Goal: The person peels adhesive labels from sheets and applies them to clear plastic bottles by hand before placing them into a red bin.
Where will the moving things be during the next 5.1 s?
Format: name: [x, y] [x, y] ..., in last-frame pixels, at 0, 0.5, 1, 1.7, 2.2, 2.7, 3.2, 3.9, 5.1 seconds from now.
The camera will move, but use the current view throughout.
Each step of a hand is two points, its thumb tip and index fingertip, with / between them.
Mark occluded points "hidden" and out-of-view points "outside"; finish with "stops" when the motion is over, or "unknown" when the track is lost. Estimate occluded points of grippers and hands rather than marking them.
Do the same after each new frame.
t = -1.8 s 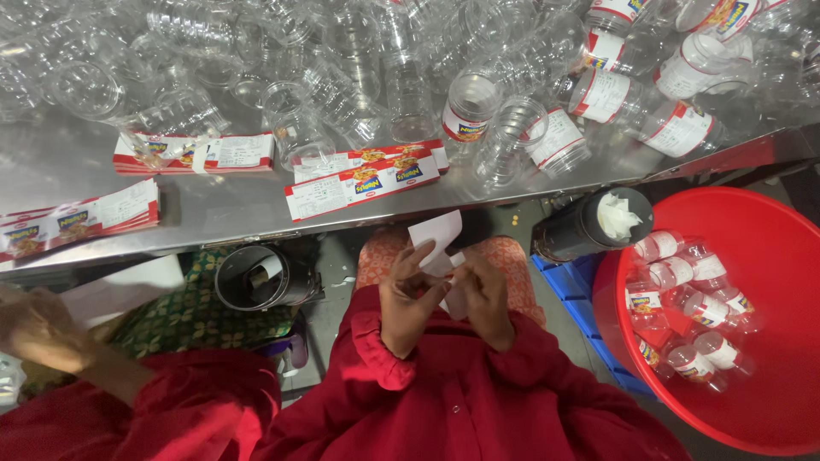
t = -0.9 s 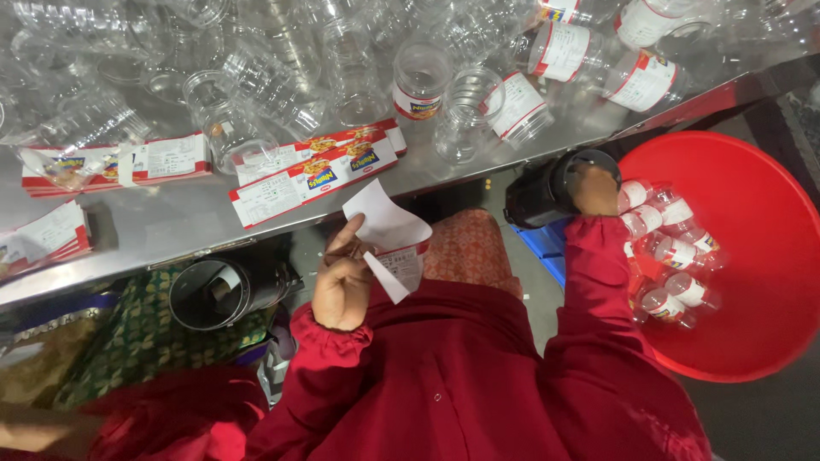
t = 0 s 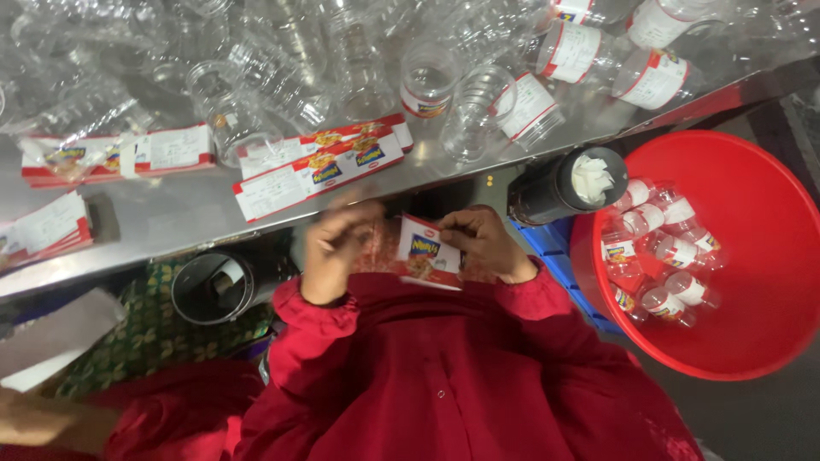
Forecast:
red and white adhesive label: [429, 254] [462, 234] [496, 216] [433, 296] [431, 295] [430, 295] [416, 283] [394, 268] [409, 243]
clear plastic bottle: [284, 87] [284, 87] [345, 185] [423, 296] [420, 298] [415, 300] [409, 292] [371, 233] [411, 241]
left hand: [353, 246]/[372, 215] [279, 55]/[198, 38] [333, 196]/[302, 184] [412, 300]/[404, 247] [411, 297]/[403, 250] [407, 295]/[401, 251] [392, 273]/[385, 261] [347, 238]/[351, 244] [373, 259]/[361, 258]
right hand: [441, 236]/[435, 239] [473, 218]/[466, 219] [507, 203]/[504, 204] [448, 275]/[450, 268] [443, 275]/[448, 266] [439, 276]/[451, 270] [444, 277]/[432, 257] [431, 310]/[422, 278] [447, 248]/[452, 187]

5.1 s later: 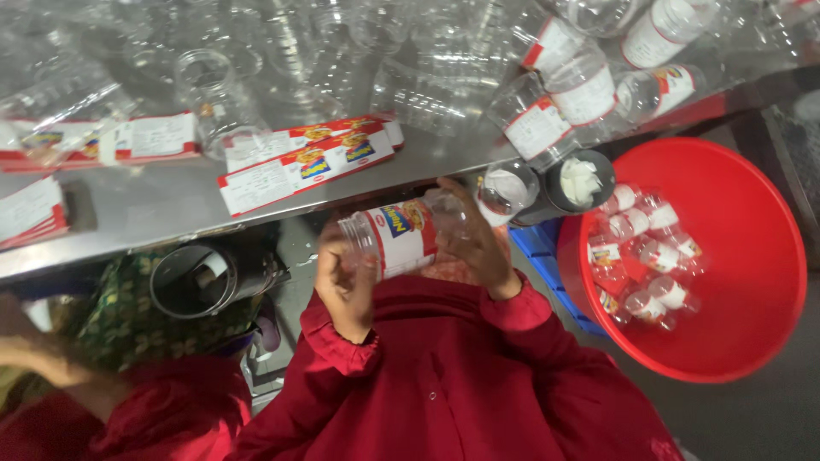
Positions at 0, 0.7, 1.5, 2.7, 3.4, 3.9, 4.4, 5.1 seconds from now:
red and white adhesive label: [401, 237] [744, 197] hidden hidden hidden hidden hidden hidden
clear plastic bottle: [404, 236] [739, 201] [768, 227] hidden hidden hidden hidden hidden
red and white adhesive label: [307, 170] [307, 170] [399, 223] [401, 273] [397, 284] [411, 288] [412, 284] [408, 291]
left hand: [364, 253]/[351, 252] [328, 184]/[324, 168] [383, 261]/[382, 258] [381, 286]/[383, 266] [398, 276]/[400, 264] [405, 282]/[404, 268] stops
right hand: [440, 241]/[444, 180] [739, 240]/[708, 232] [424, 223]/[419, 206] [419, 245]/[414, 231] [411, 276]/[408, 263] [420, 268]/[418, 267] [423, 271]/[422, 267] [416, 294]/[421, 269]

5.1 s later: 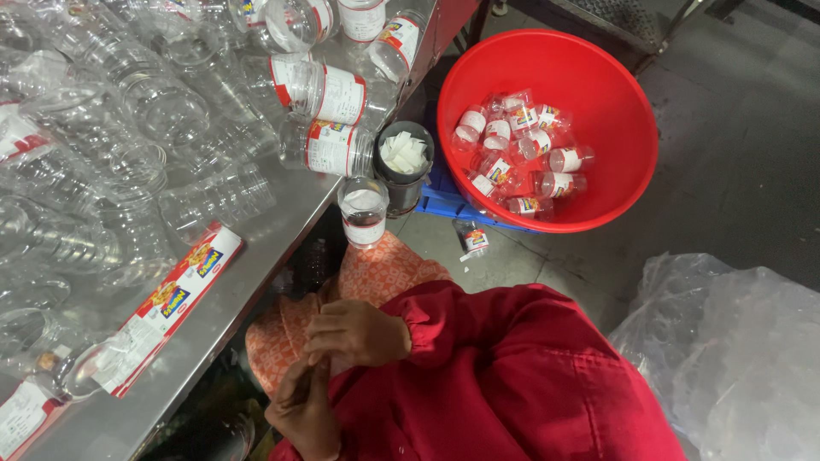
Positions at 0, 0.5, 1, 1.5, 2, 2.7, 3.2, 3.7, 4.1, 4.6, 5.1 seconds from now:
red and white adhesive label: [331, 364] [304, 345] [222, 389] [296, 330] [265, 327] [279, 329] [265, 332] [279, 333] [291, 331] [294, 337] [361, 369]
left hand: [324, 361]/[316, 351] [295, 366]/[294, 367] [199, 420]/[136, 433] [308, 360]/[267, 329] [306, 355]/[254, 336] [316, 363]/[274, 333] [312, 353]/[262, 339] [322, 358]/[277, 332] [282, 373]/[255, 337] [262, 383]/[234, 346] [322, 395]/[337, 367]
right hand: [320, 372]/[308, 350] [369, 238]/[347, 242] [323, 337]/[309, 320] [318, 353]/[321, 340] [314, 354]/[301, 337] [320, 367]/[319, 352] [320, 345]/[316, 334] [328, 348]/[321, 338] [379, 189]/[375, 200] [412, 148]/[400, 139] [362, 345]/[343, 346]

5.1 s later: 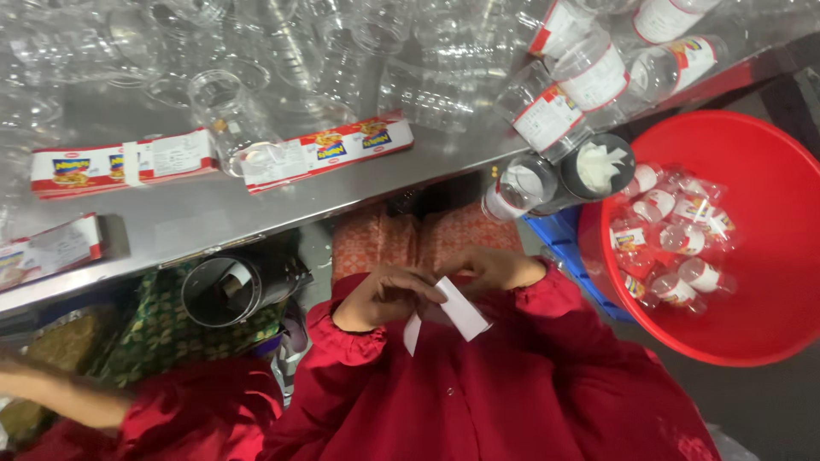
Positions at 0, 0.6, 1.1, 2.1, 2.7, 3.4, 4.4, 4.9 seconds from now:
red and white adhesive label: [446, 311] [466, 262] [482, 230] [431, 282] [426, 283] [395, 246] [389, 243] [538, 162]
clear plastic bottle: [237, 125] [257, 158] [371, 232] [418, 286] [419, 286] [383, 218] [383, 244] [537, 163]
left hand: [405, 307]/[438, 297] [269, 155]/[237, 153] [380, 231]/[321, 195] [411, 284]/[393, 236] [409, 282]/[394, 238] [329, 237]/[343, 246] [372, 268]/[366, 272] [354, 246]/[336, 217]
right hand: [453, 293]/[436, 282] [471, 235]/[468, 242] [500, 213]/[498, 217] [439, 262]/[443, 256] [436, 260]/[449, 244] [425, 258]/[425, 244] [413, 247]/[414, 232] [572, 189]/[595, 154]

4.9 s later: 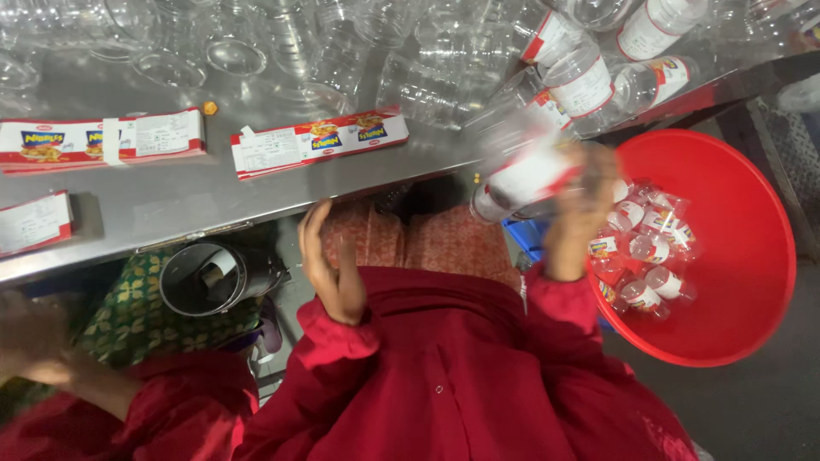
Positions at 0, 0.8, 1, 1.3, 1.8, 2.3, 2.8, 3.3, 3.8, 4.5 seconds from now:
red and white adhesive label: [320, 142] [320, 142] [326, 137] [329, 114] [212, 173] [425, 239] [425, 256] [412, 267] [416, 252] [364, 235]
left hand: [348, 240]/[333, 209] [355, 152]/[360, 142] [357, 144]/[354, 145] [331, 137]/[329, 142] [232, 194]/[212, 216] [400, 249]/[401, 239] [401, 247]/[403, 247] [401, 264]/[407, 252] [399, 260]/[391, 251] [348, 243]/[341, 206]
right hand: [564, 196]/[586, 165] [644, 198]/[634, 193] [600, 189]/[600, 184] [474, 193]/[471, 184] [388, 207]/[385, 171] [409, 239]/[406, 220] [410, 244]/[408, 233] [413, 265]/[409, 247] [460, 203]/[455, 208] [410, 261]/[411, 227]

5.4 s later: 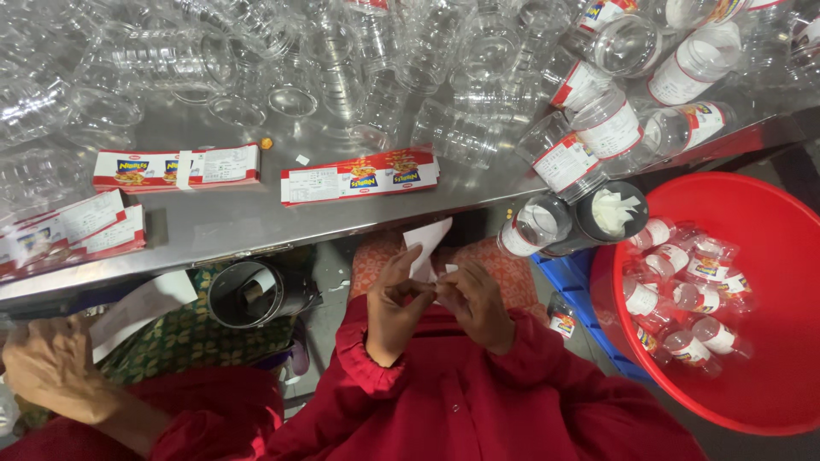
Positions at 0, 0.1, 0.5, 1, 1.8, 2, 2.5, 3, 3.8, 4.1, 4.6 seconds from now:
red and white adhesive label: [427, 250] [432, 251] [427, 245] [438, 256] [420, 251] [418, 254] [425, 257] [420, 268] [437, 267] [469, 329] [541, 294]
labelled clear plastic bottle: [533, 227] [533, 227] [533, 227] [533, 227] [533, 227] [533, 227] [533, 227] [541, 240] [738, 241] stops
left hand: [433, 295]/[420, 250] [436, 297]/[424, 250] [432, 293]/[418, 248] [435, 295]/[422, 249] [396, 275]/[394, 235] [392, 278]/[393, 236] [399, 282]/[401, 240] [392, 293]/[396, 248] [394, 277]/[414, 242] [418, 324]/[458, 316] [466, 147]/[504, 117]
right hand: [444, 285]/[445, 282] [443, 287]/[449, 287] [441, 291]/[446, 274] [476, 257]/[474, 269] [582, 216]/[582, 216] [585, 210]/[581, 208] [560, 229]/[583, 213] [513, 261]/[539, 240] [517, 266]/[508, 250] [470, 301]/[453, 290] [553, 269]/[551, 275]

